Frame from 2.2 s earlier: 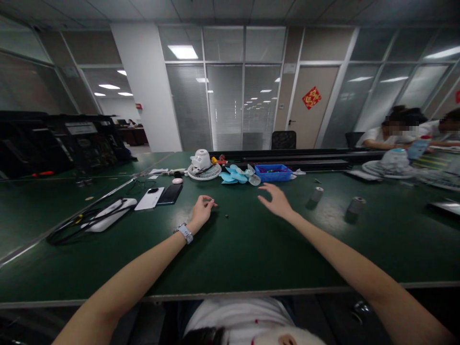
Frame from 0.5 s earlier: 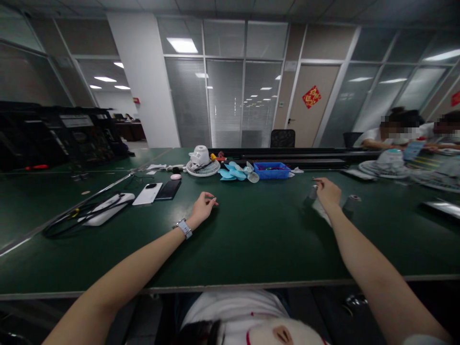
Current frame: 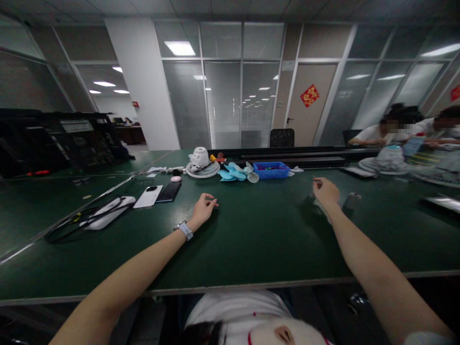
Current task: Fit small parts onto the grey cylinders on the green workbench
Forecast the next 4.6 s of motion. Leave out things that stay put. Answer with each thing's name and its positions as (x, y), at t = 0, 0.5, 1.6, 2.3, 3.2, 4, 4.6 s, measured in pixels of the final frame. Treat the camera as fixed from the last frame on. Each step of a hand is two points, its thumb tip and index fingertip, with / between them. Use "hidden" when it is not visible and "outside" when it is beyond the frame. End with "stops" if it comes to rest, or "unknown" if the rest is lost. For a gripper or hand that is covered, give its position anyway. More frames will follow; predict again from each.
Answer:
grey metal cylinder: (315, 189) (315, 188) (310, 187) (238, 210) (302, 186) (307, 191) (307, 191)
left hand: (216, 200)/(213, 199) (216, 200)/(213, 198) (217, 201)/(215, 199) (235, 206)/(236, 203) (222, 201)/(221, 198) (215, 198)/(217, 199) (216, 199)/(218, 200)
right hand: (315, 183)/(314, 180) (310, 184)/(317, 188) (302, 185)/(311, 186) (231, 216)/(236, 211) (294, 185)/(303, 184) (231, 218)/(223, 214) (313, 179)/(310, 176)

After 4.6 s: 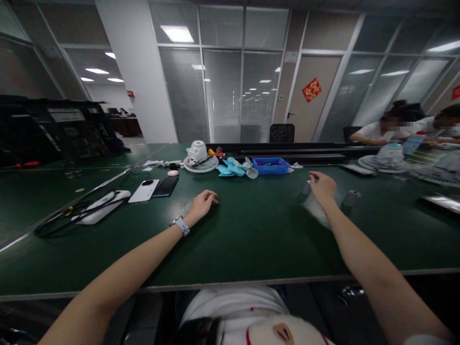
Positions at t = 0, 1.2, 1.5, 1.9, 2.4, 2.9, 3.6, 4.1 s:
grey metal cylinder: (307, 188) (313, 184) (315, 183) (310, 185) (245, 198) (240, 205) (236, 205) (311, 185)
left hand: (214, 194)/(216, 195) (214, 194)/(211, 200) (211, 196)/(211, 199) (212, 196)/(211, 198) (224, 196)/(219, 194) (235, 201)/(233, 194) (228, 208)/(224, 201) (215, 191)/(213, 193)
right hand: (313, 176)/(310, 172) (305, 182)/(309, 182) (304, 182)/(312, 181) (302, 187)/(311, 186) (239, 204)/(244, 197) (231, 213)/(236, 205) (231, 212)/(235, 204) (304, 185)/(313, 184)

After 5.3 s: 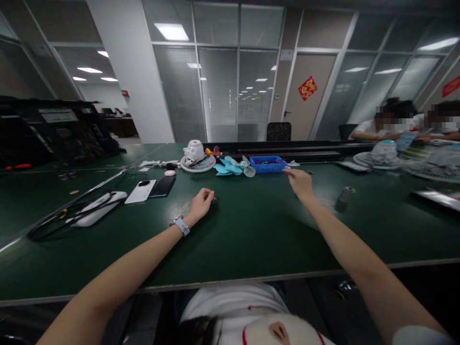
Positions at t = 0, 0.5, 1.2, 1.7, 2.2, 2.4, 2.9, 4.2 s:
grey metal cylinder: hidden (305, 186) (309, 182) (309, 183) (294, 180) (256, 188) (236, 202) (308, 180)
left hand: (214, 192)/(213, 195) (214, 192)/(213, 195) (211, 192)/(209, 192) (211, 195)/(209, 192) (210, 196)/(209, 192) (212, 197)/(210, 192) (235, 199)/(233, 193) (223, 196)/(218, 195)
right hand: (288, 174)/(282, 171) (308, 175)/(305, 173) (299, 182)/(308, 181) (300, 183)/(308, 181) (285, 181)/(293, 180) (250, 192)/(255, 187) (231, 211)/(234, 202) (301, 180)/(310, 178)

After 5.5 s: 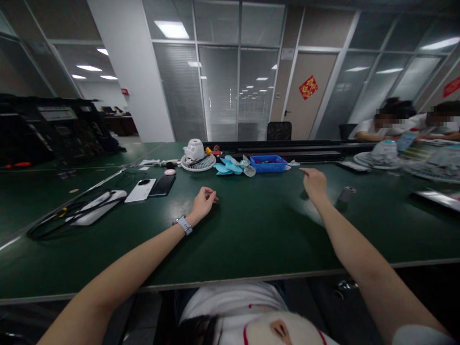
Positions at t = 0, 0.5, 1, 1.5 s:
right hand: (306, 173)/(299, 168) (316, 176)/(309, 172) (310, 178)/(311, 173) (300, 182)/(308, 181)

